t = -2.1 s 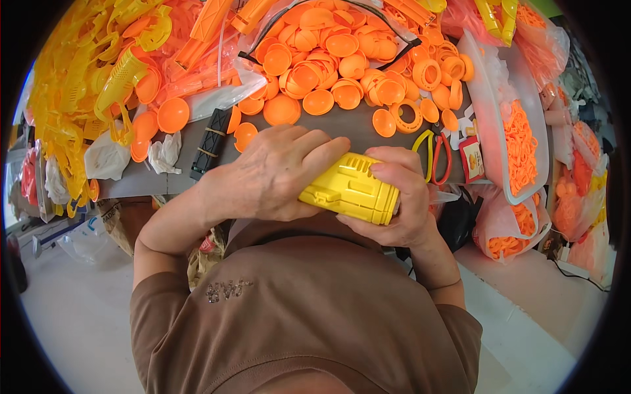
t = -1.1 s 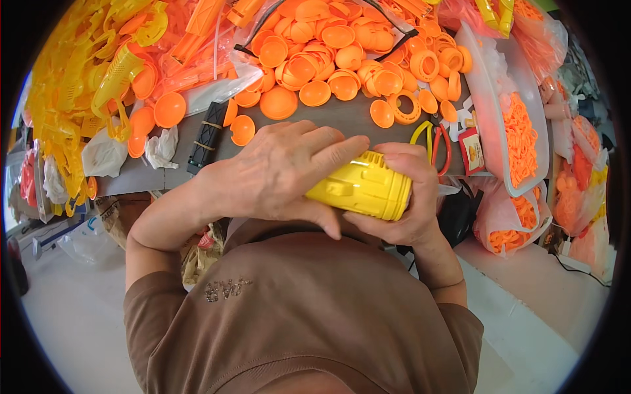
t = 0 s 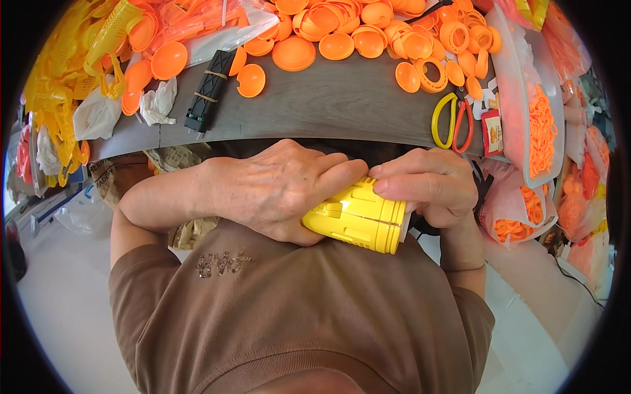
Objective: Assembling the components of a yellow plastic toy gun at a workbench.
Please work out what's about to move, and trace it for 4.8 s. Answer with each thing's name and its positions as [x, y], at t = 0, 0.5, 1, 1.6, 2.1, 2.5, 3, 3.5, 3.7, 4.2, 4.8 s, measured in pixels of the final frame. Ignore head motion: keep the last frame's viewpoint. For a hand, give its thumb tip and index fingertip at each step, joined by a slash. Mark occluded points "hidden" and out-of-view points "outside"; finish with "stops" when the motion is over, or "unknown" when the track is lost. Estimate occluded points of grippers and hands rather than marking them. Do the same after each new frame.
yellow toy gun: [353, 217] [348, 210] [366, 148] [365, 114] [325, 90] [242, 93] [209, 86] [181, 100] [192, 103] [208, 104] [244, 97]
left hand: [319, 223]/[359, 172] [324, 218]/[365, 166] [338, 173]/[376, 81] [343, 141]/[366, 54] [333, 137]/[333, 53] [214, 103]/[259, 19] [166, 121]/[215, 5] [147, 174]/[179, 5] [169, 178]/[188, 31] [180, 157]/[212, 30] [204, 154]/[257, 37]
right hand: [396, 197]/[378, 185] [393, 198]/[373, 196] [383, 201]/[423, 171] [383, 152]/[446, 97] [311, 88]/[327, 38] [337, 45]/outside [314, 224]/[317, 95] [285, 196]/[312, 112] [291, 201]/[320, 113] [298, 241]/[323, 115] [331, 182]/[359, 102]

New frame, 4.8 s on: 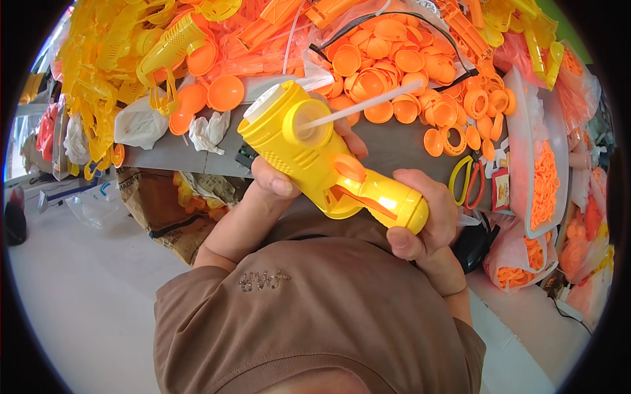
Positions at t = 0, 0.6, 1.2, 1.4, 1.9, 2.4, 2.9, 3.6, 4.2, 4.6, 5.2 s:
yellow toy gun: [314, 158] [310, 150] [316, 138] [314, 139] [318, 137] [314, 148] [283, 196] [284, 166] [313, 194] [333, 203] [317, 165]
left hand: [272, 198]/[327, 104] [300, 185]/[313, 102] [326, 160]/[317, 95] [328, 163]/[319, 99] [333, 158]/[322, 96] [324, 177]/[325, 104] [275, 245]/[287, 142] [239, 204]/[275, 102] [299, 228]/[320, 145] [328, 233]/[346, 158] [296, 141]/[323, 106]
right hand: [374, 234]/[402, 174] [388, 174]/[397, 153] [382, 144]/[384, 134] [379, 148]/[381, 135] [373, 143]/[376, 131] [374, 167]/[382, 151] [351, 219]/[353, 160] [397, 173]/[371, 140] [333, 218]/[360, 153] [340, 216]/[366, 187] [434, 161]/[438, 151]

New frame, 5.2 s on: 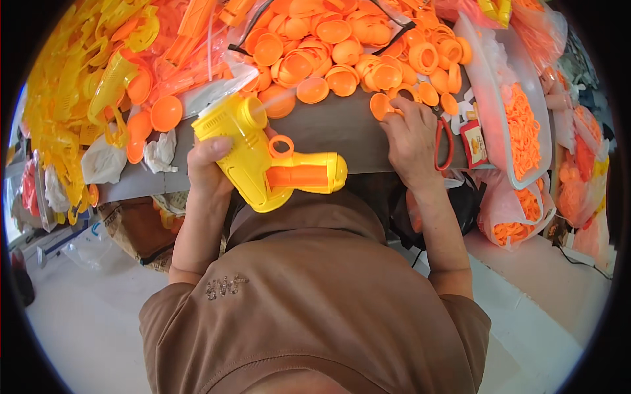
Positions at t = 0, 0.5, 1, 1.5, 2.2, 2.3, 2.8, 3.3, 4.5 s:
yellow toy gun: [252, 162] [220, 182] [214, 176] [229, 164] [241, 207] [242, 208] [236, 218] [251, 202] [262, 156]
orange dome cap: [382, 106] [379, 109] [350, 186] [330, 163] [342, 217] [342, 218] [331, 245] [349, 207] [355, 156]
left hand: [222, 144]/[249, 103] [178, 210]/[195, 110] [182, 219]/[183, 117] [192, 169]/[216, 101] [213, 227]/[230, 142] [213, 227]/[231, 142] [204, 264]/[210, 158] [231, 267]/[212, 156] [233, 144]/[255, 101]
right hand: [388, 128]/[388, 116] [381, 126]/[382, 115] [363, 199]/[359, 170] [337, 180]/[331, 143] [340, 241]/[339, 197] [340, 242]/[339, 198] [336, 281]/[321, 221] [327, 234]/[328, 186] [427, 83]/[427, 75]

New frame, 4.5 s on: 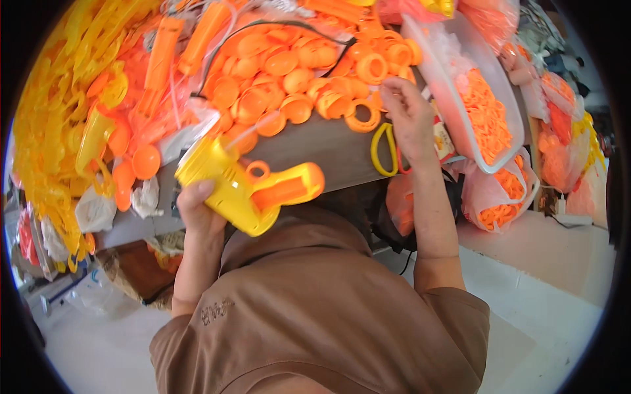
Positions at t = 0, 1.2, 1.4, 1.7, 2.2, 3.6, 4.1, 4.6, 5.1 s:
yellow toy gun: [235, 191] [271, 225] [259, 214] [245, 192] [251, 211] [248, 200] [248, 201] [250, 202] [254, 203]
orange dome cap: [318, 178] [336, 225] [328, 220] [314, 206] [325, 240] [317, 217] [318, 219] [321, 220] [325, 219]
bunch of yellow gun shells: [440, 7] [440, 7] [440, 7] [440, 7] [440, 7] outside outside outside outside
left hand: [207, 185]/[223, 141] [263, 231]/[255, 180] [250, 215]/[249, 166] [224, 180]/[240, 141] [227, 209]/[252, 158] [225, 207]/[238, 162] [225, 209]/[238, 160] [227, 208]/[241, 161] [230, 209]/[245, 159]
right hand: [380, 94]/[379, 86] [296, 143]/[293, 128] [292, 140]/[282, 121] [364, 128]/[364, 116] [479, 119]/[480, 111] outside outside [438, 2]/outside outside

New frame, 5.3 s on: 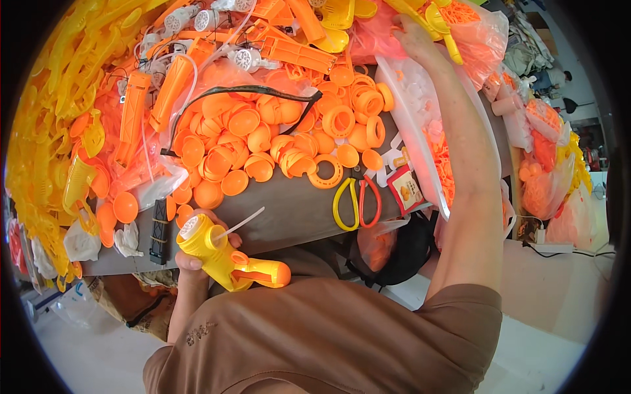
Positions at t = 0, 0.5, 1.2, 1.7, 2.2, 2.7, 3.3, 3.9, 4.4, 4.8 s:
yellow toy gun: [219, 258] [219, 259] [219, 259] [221, 259] [223, 259] [222, 259] [223, 256] [249, 241] [236, 247] [223, 237]
orange dome cap: [284, 274] [283, 274] [284, 274] [287, 272] [288, 271] [286, 273] [291, 262] [318, 243] [307, 251] [298, 233]
handful of thin orange rings: hidden hidden hidden hidden hidden [418, 35] [317, 145] [265, 190] [261, 206] [261, 206]
left hand: [198, 265]/[211, 216] [197, 267]/[211, 217] [200, 265]/[212, 217] [202, 264]/[216, 215] [205, 265]/[218, 217] [204, 265]/[216, 217] [206, 258]/[218, 209] [237, 228]/[246, 192] [223, 233]/[233, 199] [204, 221]/[214, 187]
right hand: [390, 31]/[395, 16] [377, 40]/[391, 15] [385, 31]/[384, 21] [393, 28]/[391, 23] [397, 22]/[395, 20] [413, 20]/[407, 19] [323, 140]/[312, 133] [275, 181]/[253, 167] [313, 227]/[312, 215] [317, 216]/[320, 211]

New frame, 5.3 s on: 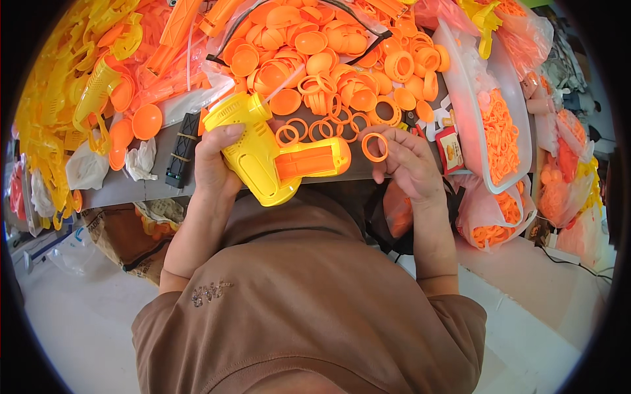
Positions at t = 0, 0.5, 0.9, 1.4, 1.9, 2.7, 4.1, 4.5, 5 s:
yellow toy gun: [256, 156] [271, 180] [273, 180] [270, 181] [276, 210] [273, 188] [284, 197] [285, 208] [280, 215]
orange dome cap: [347, 156] [353, 197] [354, 198] hidden hidden [343, 206] hidden hidden hidden
thin orange ring: [375, 147] [347, 116] [299, 133] [298, 149] [306, 197] [296, 161] [329, 173] [330, 188] [318, 195]
wide orange muzzle collar: [399, 66] [399, 66] [399, 66] [399, 66] [399, 66] [393, 61] [294, 122] [292, 150] [281, 165]
left hand: [235, 132]/[256, 102] [253, 158]/[274, 117] [267, 160]/[279, 123] [281, 185]/[271, 131] [285, 235]/[280, 165] [277, 196]/[275, 134] [314, 202]/[320, 139] [308, 210]/[323, 150] [298, 212]/[309, 159]
right hand: [391, 142]/[374, 143] [355, 127]/[355, 96] [308, 152]/[297, 114] [305, 163]/[305, 135] [309, 207]/[318, 198] [389, 79]/[400, 67] [313, 157]/[314, 124] [314, 184]/[269, 124] [284, 181]/[264, 142]

